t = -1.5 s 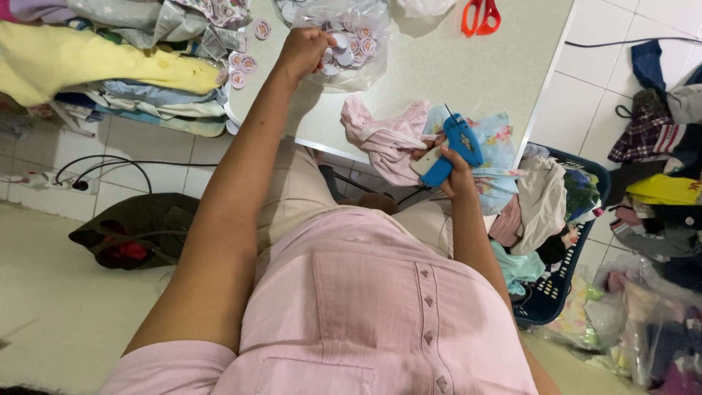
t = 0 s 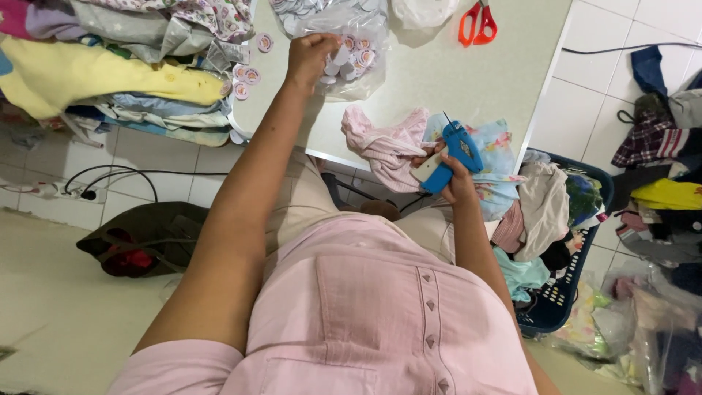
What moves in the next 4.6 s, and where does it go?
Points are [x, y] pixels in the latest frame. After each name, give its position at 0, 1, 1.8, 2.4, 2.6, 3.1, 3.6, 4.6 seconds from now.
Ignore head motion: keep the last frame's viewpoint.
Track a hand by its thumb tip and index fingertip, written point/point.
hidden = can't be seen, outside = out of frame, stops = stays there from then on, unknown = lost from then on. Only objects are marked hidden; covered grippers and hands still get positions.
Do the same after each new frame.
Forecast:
left hand: [339, 45]/[340, 39] [337, 61]/[336, 53] [332, 50]/[320, 59] [325, 61]/[334, 55] [343, 77]/[342, 65] [345, 70]/[336, 73] [321, 60]/[334, 60] [342, 60]/[346, 52]

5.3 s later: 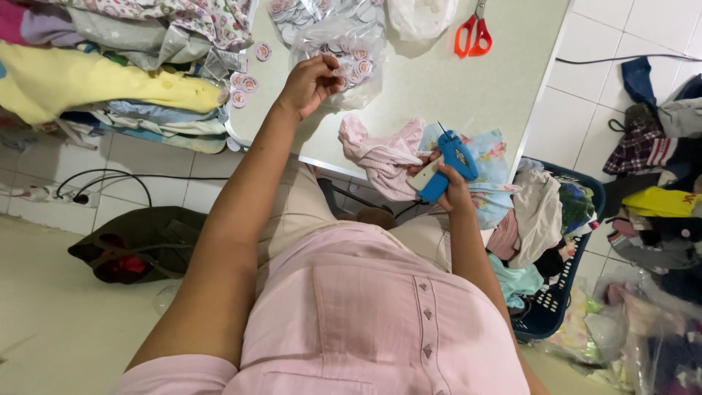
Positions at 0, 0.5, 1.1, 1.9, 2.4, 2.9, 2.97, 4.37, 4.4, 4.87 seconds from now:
round paper tag with pink logo: [337, 71] [338, 65] [331, 63] [338, 64] [332, 63] [326, 55] [326, 54] [336, 55] [336, 55] [336, 61]
left hand: [332, 72]/[334, 67] [341, 67]/[341, 58] [321, 67]/[331, 41] [335, 73]/[340, 49] [331, 58]/[333, 49] [325, 54]/[328, 51] [326, 55]/[328, 52] [330, 63]/[326, 56] stops

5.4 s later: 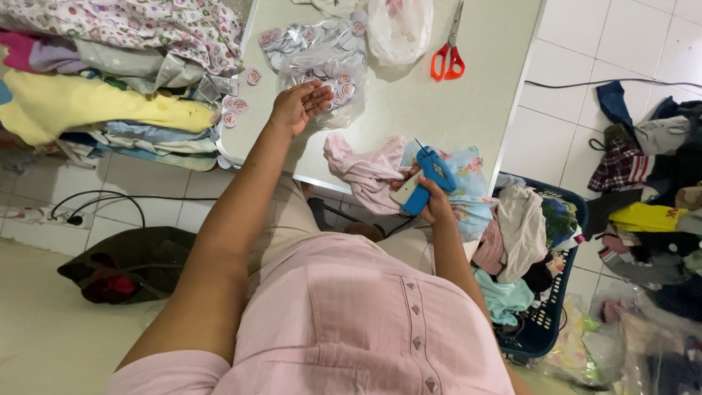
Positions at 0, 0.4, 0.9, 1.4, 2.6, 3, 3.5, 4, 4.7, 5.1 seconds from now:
round paper tag with pink logo: hidden hidden hidden hidden hidden hidden [331, 77] [326, 83] [313, 95] hidden
left hand: [312, 86]/[320, 83] [341, 46]/[353, 50] unknown

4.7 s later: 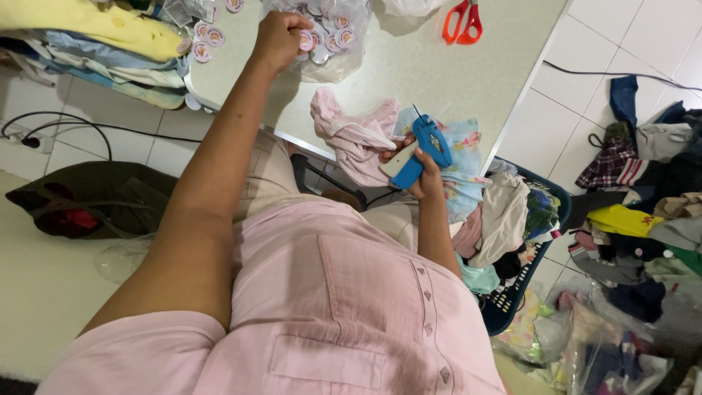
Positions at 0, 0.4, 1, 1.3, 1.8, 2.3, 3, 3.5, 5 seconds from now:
left hand: [299, 30]/[313, 24] [300, 30]/[304, 33] [297, 24]/[306, 28] [292, 14]/[299, 15] [310, 15]/[314, 16] [329, 23]/[330, 30] [321, 19]/[321, 25] [315, 39]/[317, 32] [292, 27]/[302, 31]

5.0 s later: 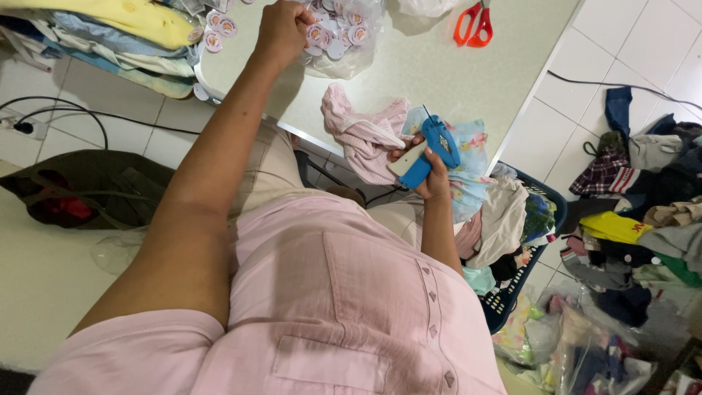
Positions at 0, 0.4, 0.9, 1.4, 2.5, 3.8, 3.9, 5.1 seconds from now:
left hand: [303, 21]/[314, 25] [293, 25]/[305, 27] [292, 14]/[299, 23] [304, 21]/[313, 26] [331, 26]/[340, 30] [301, 31]/[309, 29] [299, 27]/[306, 28] [302, 7]/[308, 19]

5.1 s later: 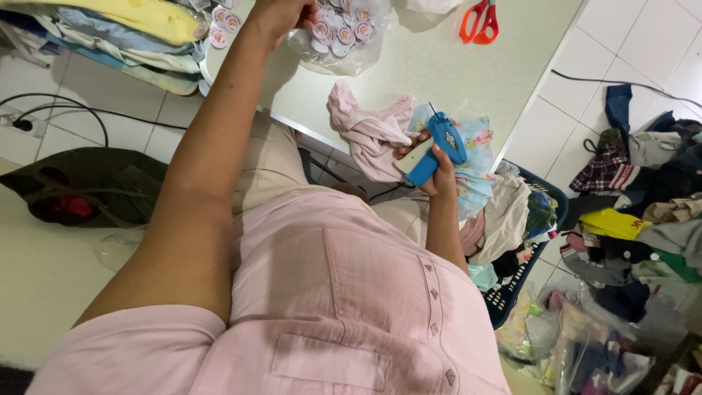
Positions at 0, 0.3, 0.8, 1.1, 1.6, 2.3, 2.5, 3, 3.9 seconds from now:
left hand: [309, 0]/[314, 13] [313, 10]/[318, 14] [333, 16]/[334, 22] [335, 6]/outside [316, 20]/[316, 23] [307, 20]/[314, 30] [315, 32]/[310, 41] [313, 28]/[312, 39] [326, 10]/[326, 19]

